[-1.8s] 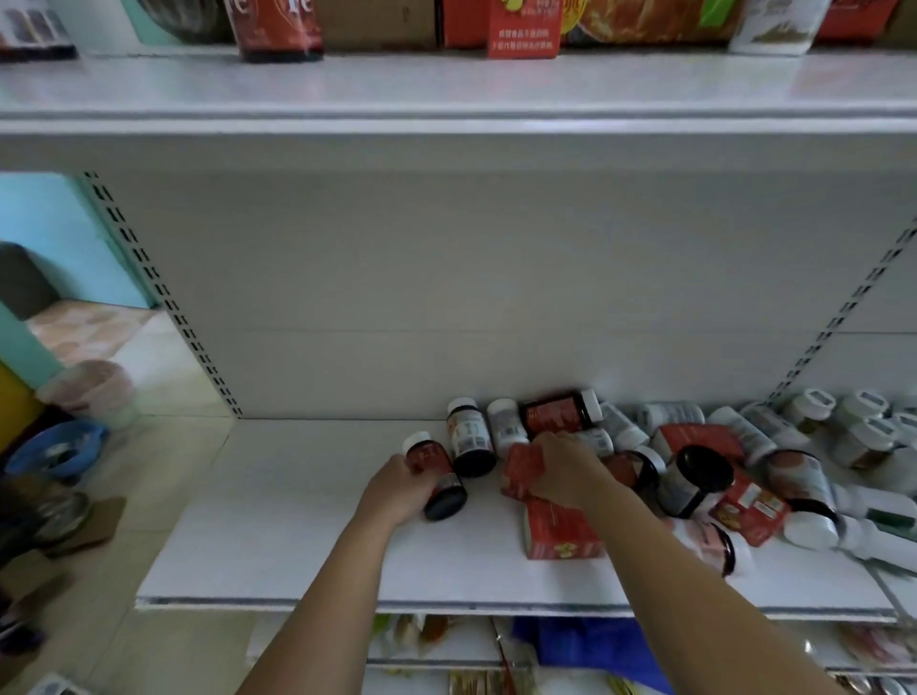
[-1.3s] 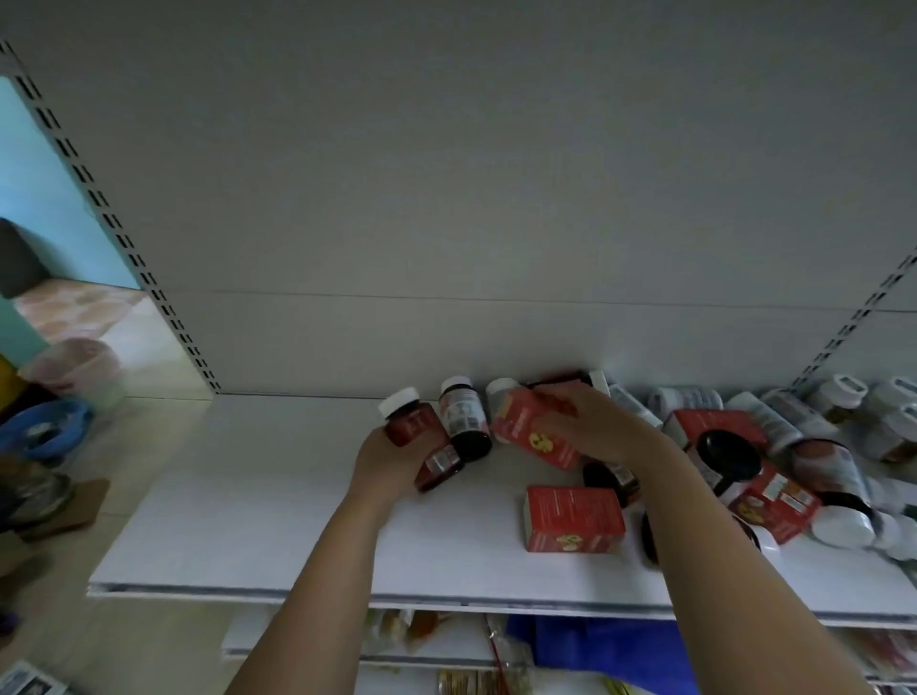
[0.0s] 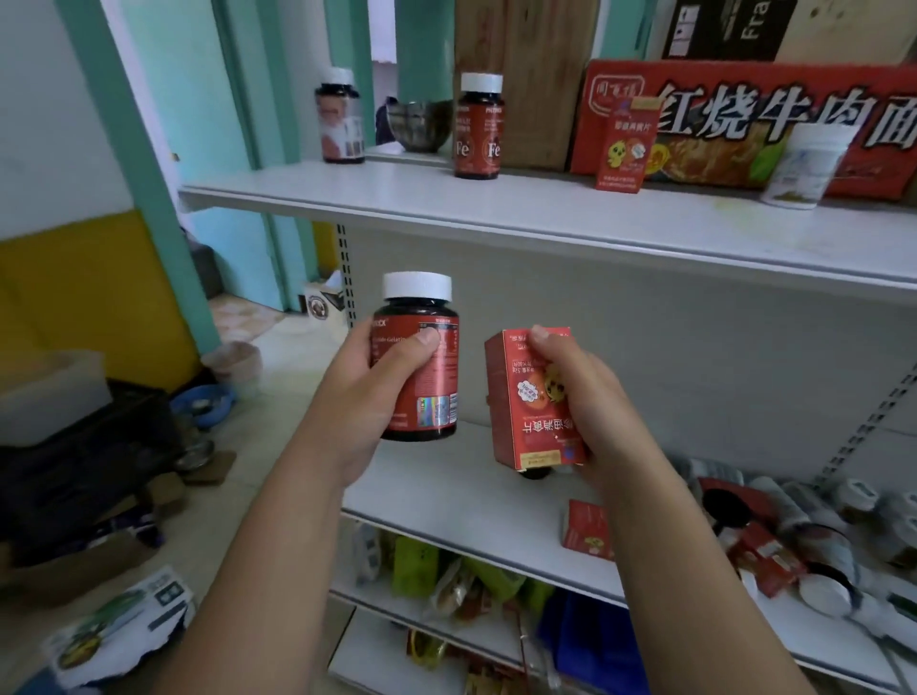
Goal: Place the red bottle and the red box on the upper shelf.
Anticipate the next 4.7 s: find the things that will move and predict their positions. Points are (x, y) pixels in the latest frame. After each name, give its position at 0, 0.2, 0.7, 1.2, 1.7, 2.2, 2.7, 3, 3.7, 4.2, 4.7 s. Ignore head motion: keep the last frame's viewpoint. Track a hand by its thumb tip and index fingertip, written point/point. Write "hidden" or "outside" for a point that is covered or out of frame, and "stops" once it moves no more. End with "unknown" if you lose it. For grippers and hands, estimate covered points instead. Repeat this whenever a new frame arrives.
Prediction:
red Fe bottle with white cap: (415, 358) (370, 301) (218, 128) (274, 122) (370, 136) (487, 139) (525, 139) (523, 138) (529, 140) (528, 139) (527, 126)
small red box with yellow cartoon: (534, 398) (524, 352) (374, 161) (330, 113) (440, 141) (548, 148) (564, 149) (562, 151) (562, 148) (571, 151) (657, 153)
left hand: (438, 345)/(429, 321) (373, 263)/(383, 256) (205, 77)/(234, 87) (275, 89)/(285, 71) (377, 116)/(385, 84) (499, 115)/(510, 93) (544, 119)/(529, 113) (536, 115)/(539, 96) (540, 114)/(535, 98) (543, 113)/(530, 65) (564, 190)/(567, 193)
right hand: (525, 334)/(506, 361) (521, 280)/(497, 305) (341, 103)/(353, 109) (303, 71)/(336, 68) (435, 119)/(452, 101) (547, 125)/(556, 109) (567, 126)/(572, 107) (562, 124)/(568, 108) (565, 124)/(569, 108) (574, 132)/(577, 111) (668, 126)/(663, 113)

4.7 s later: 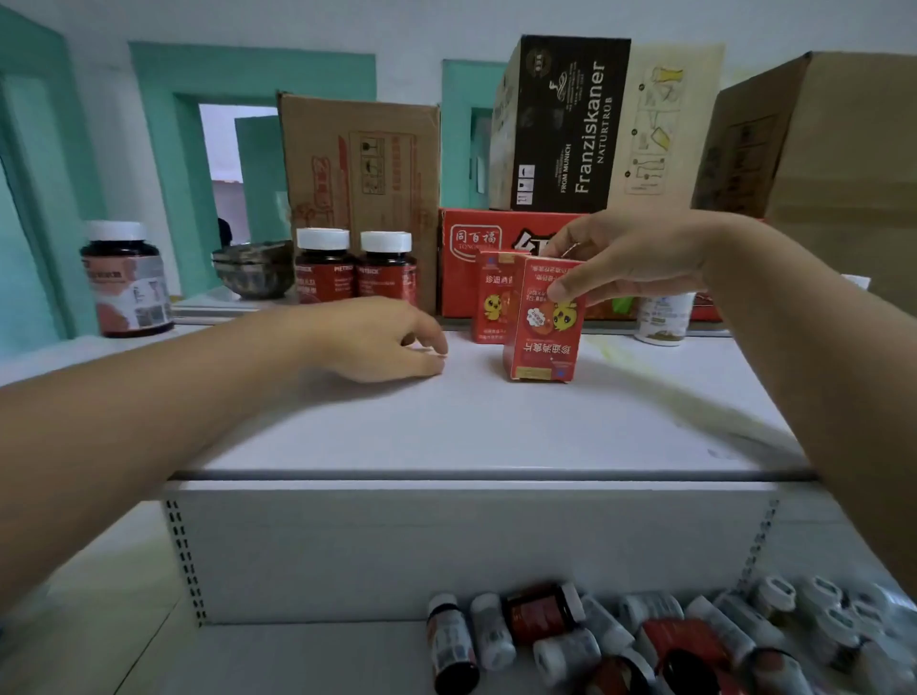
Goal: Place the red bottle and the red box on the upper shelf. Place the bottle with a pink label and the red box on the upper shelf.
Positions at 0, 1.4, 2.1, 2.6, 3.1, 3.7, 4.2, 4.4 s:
small red box with yellow cartoon: (545, 320) (551, 301) (542, 299) stops
dark bottle with pink label: (451, 645) (451, 645) (451, 645) (451, 645) (451, 645) (453, 639) (452, 624) (476, 648)
small red box with yellow cartoon: hidden hidden outside outside outside outside (567, 650) (617, 663)
left hand: (444, 358)/(447, 355) (456, 362)/(464, 356) (463, 370)/(466, 372) (603, 644)/(568, 577) outside (485, 640)/(433, 643) (452, 629)/(465, 626) (475, 623)/(502, 640)
right hand: (553, 295)/(538, 273) (550, 290)/(558, 248) (576, 350)/(568, 353) (716, 609)/(671, 556) outside outside (576, 608)/(567, 592) (610, 606)/(593, 615)

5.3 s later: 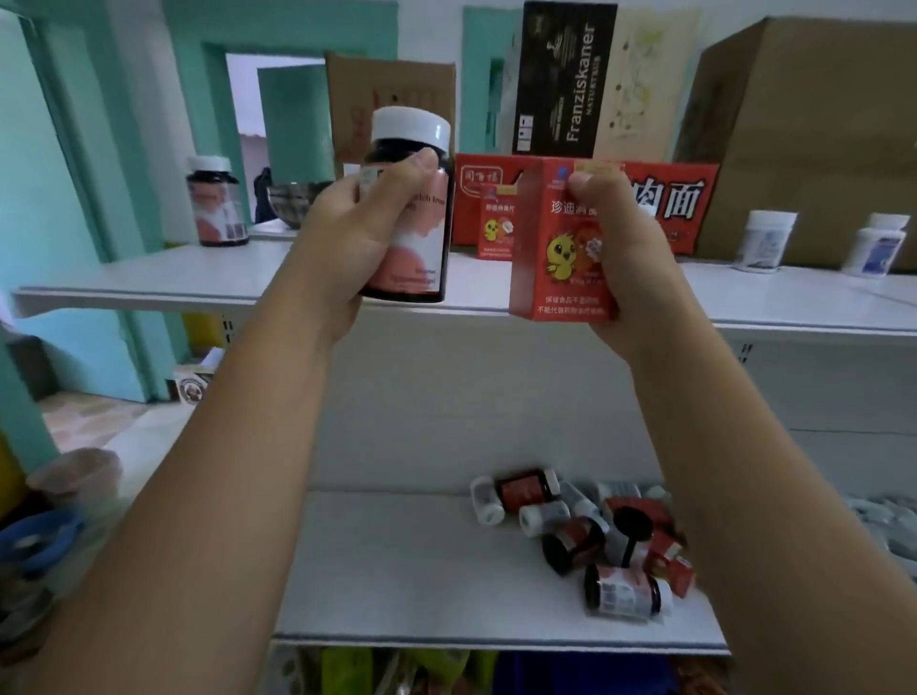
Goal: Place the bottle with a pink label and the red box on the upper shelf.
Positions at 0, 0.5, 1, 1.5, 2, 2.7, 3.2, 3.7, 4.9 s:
dark bottle with pink label: (407, 208) (423, 207) (446, 217) (445, 218) (447, 221) (413, 208) (320, 191) (214, 168) (254, 204)
small red box with yellow cartoon: (567, 241) (529, 210) (547, 232) stops
left hand: (435, 160)/(438, 181) (450, 198)/(452, 193) (463, 209)/(469, 202) (462, 206)/(463, 196) (465, 201)/(464, 190) (438, 185)/(428, 185) (344, 169)/(334, 173) (249, 145)/(239, 135) (277, 184)/(264, 174)
right hand: (559, 186)/(551, 192) (523, 179)/(532, 177) (553, 212)/(557, 197) (549, 208)/(560, 188) (542, 217)/(559, 190) (470, 263)/(469, 234) (347, 275)/(388, 256) (231, 258)/(292, 237) (255, 263)/(302, 244)

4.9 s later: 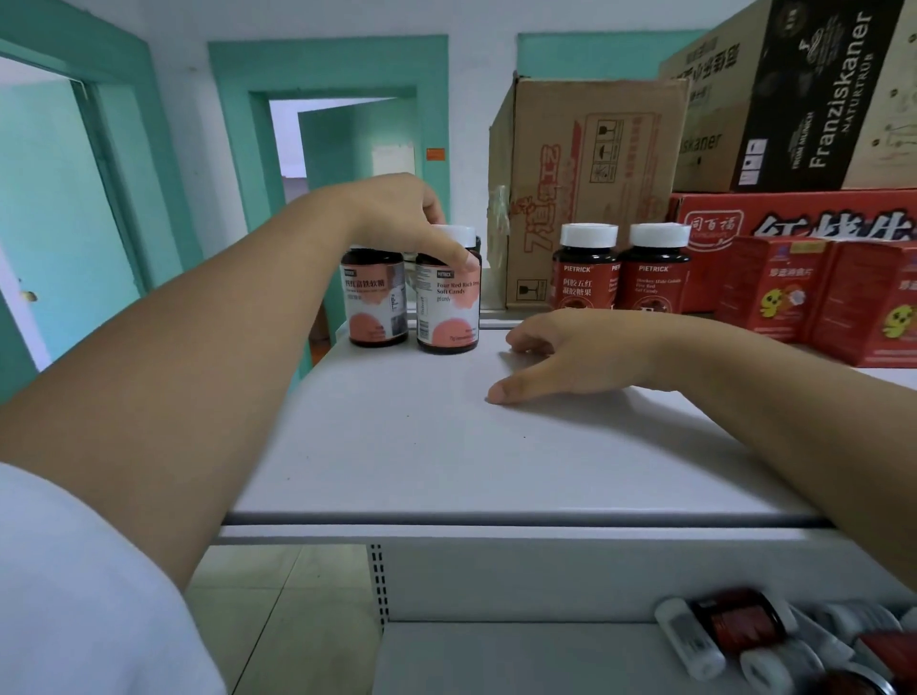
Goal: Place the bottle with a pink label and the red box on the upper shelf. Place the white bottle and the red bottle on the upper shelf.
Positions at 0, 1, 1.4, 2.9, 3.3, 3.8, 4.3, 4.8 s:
small white bottle with gold-trimmed label: (689, 638) (689, 638) (689, 638) (689, 638) (689, 638) (688, 633) (806, 654) outside
red Fe bottle with white cap: (744, 620) (744, 620) (744, 620) (744, 620) (744, 620) (739, 619) (914, 636) outside
left hand: (479, 260)/(441, 243) (461, 262)/(435, 246) (468, 239)/(441, 188) outside outside/(703, 671) (701, 618)/(686, 648) (788, 622)/(817, 635) outside
right hand: (481, 389)/(502, 338) (485, 389)/(504, 339) (489, 385)/(493, 357) outside outside (755, 610)/(767, 598) (896, 577)/(914, 599) outside

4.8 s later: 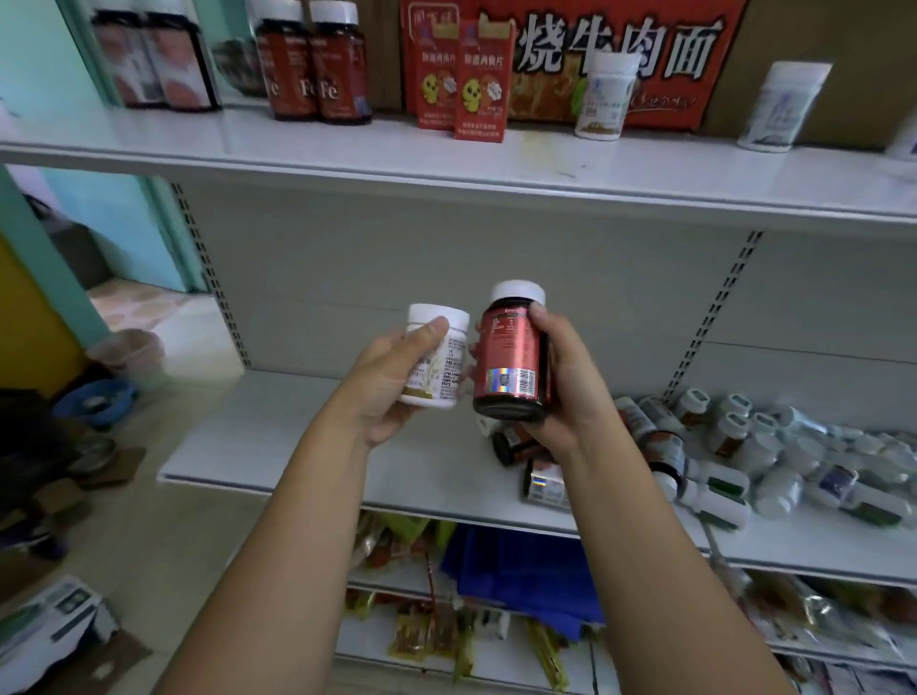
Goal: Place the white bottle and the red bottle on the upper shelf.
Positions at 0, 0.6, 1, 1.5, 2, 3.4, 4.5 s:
small white bottle with gold-trimmed label: (434, 355) (251, 183) (150, 65) (174, 14) (234, 55) (236, 81) (470, 61)
red Fe bottle with white cap: (513, 353) (394, 186) (246, 52) (290, 11) (318, 70) (319, 72) (340, 69)
left hand: (448, 326)/(463, 340) (248, 111)/(285, 155) outside/(188, 35) outside (250, 44)/(261, 37) (244, 71)/(256, 52) (501, 34)/(503, 36)
right hand: (518, 311)/(485, 325) (374, 139)/(392, 154) outside/(264, 9) outside (308, 45)/(322, 31) (314, 68)/(343, 46) (496, 157)/(529, 127)

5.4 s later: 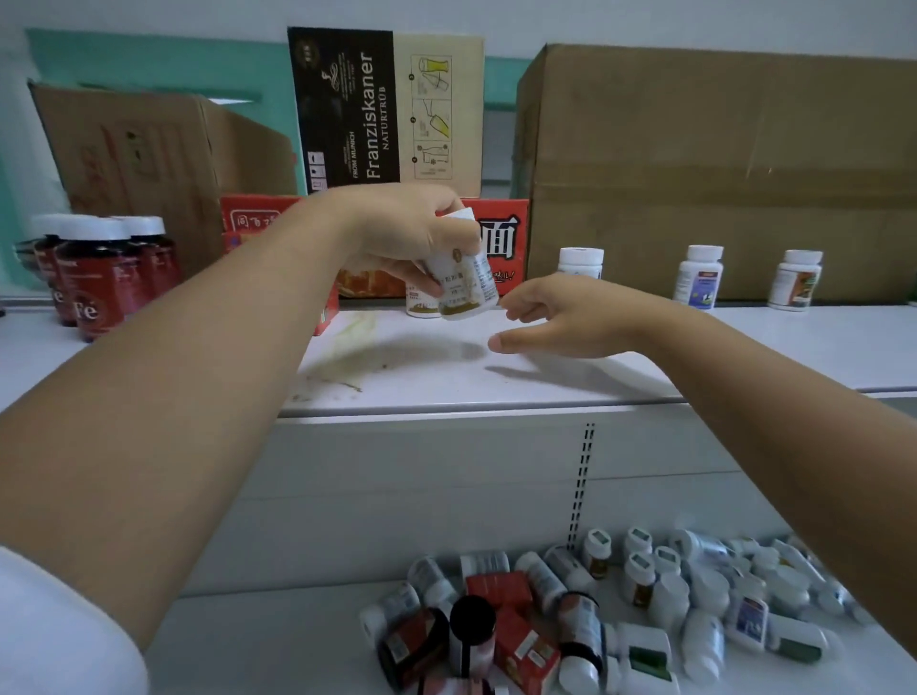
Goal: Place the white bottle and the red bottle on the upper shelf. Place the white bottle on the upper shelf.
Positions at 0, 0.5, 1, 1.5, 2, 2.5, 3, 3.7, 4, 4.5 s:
small white bottle with gold-trimmed label: (460, 267) (480, 241) (479, 264) (473, 282) (469, 284) (469, 284) (469, 284) hidden hidden hidden
left hand: (476, 255)/(475, 246) (503, 228)/(480, 204) (500, 249)/(479, 233) (494, 268)/(473, 256) (503, 243)/(478, 224) (468, 314)/(466, 317) (471, 356)/(478, 355) (362, 647)/(374, 635) (360, 604)/(365, 598) (386, 615)/(372, 618)
right hand: (484, 341)/(499, 310) (496, 338)/(501, 314) (503, 334)/(496, 323) (500, 335)/(488, 326) (501, 335)/(489, 326) (526, 340)/(515, 336) (561, 362)/(533, 347) (451, 673)/(444, 640) (451, 596)/(455, 597) (419, 592)/(440, 581)

